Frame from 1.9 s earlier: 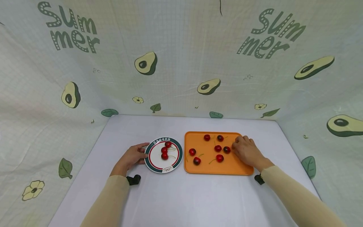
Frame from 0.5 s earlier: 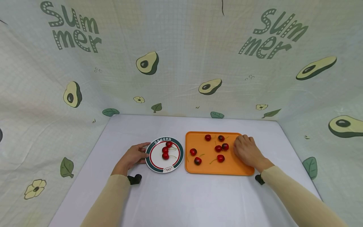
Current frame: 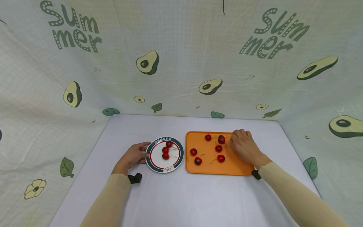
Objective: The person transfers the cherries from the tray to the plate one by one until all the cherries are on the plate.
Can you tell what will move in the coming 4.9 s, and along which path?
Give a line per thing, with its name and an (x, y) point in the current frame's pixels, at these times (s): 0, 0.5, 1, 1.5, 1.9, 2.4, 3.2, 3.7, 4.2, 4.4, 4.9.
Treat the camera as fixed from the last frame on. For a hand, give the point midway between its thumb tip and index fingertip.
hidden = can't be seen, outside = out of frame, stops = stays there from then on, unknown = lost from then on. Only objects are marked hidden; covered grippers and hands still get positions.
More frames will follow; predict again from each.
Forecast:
red cherry: (222, 141) (209, 139) (184, 141) (164, 152) (161, 153) stops
right hand: (235, 143) (221, 139) (195, 141) (175, 150) (171, 149) (168, 150) (169, 151) (180, 152) (202, 149) (213, 146) (232, 140)

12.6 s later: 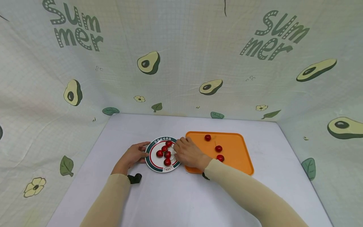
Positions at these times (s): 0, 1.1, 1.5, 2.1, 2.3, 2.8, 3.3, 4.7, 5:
right hand: (176, 153) (211, 141) (221, 137) (216, 138) (216, 138) (217, 138) (215, 138) stops

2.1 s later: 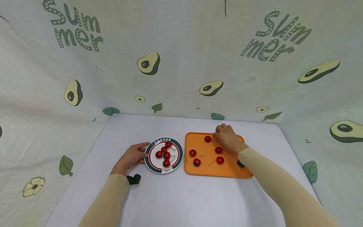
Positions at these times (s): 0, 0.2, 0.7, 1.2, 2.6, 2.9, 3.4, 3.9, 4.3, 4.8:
red cherry: (208, 139) (208, 139) (208, 140) (208, 140) (208, 137) (206, 136) (195, 137) (175, 139) (164, 141) (162, 144)
right hand: (216, 140) (216, 140) (217, 139) (215, 139) (216, 138) (215, 137) (203, 138) (182, 140) (170, 141) (168, 143)

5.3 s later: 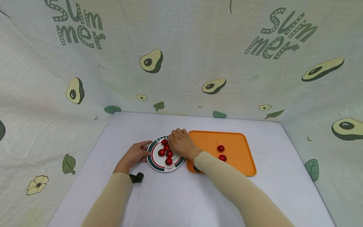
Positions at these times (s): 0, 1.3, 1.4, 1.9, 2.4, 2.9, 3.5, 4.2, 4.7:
right hand: (171, 142) (199, 143) (203, 143) (223, 143) (224, 144) (225, 146) (231, 151) (230, 153) (229, 154)

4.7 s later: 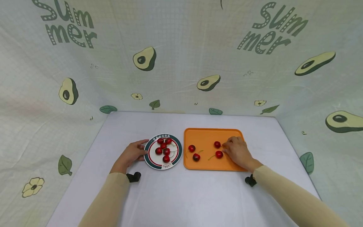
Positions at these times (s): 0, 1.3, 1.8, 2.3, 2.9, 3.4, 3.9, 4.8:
red cherry: (217, 144) (217, 144) (217, 144) (216, 140) (214, 138) (207, 136) (195, 137) (163, 147)
right hand: (225, 150) (228, 150) (227, 149) (227, 146) (224, 144) (218, 142) (205, 142) (174, 148)

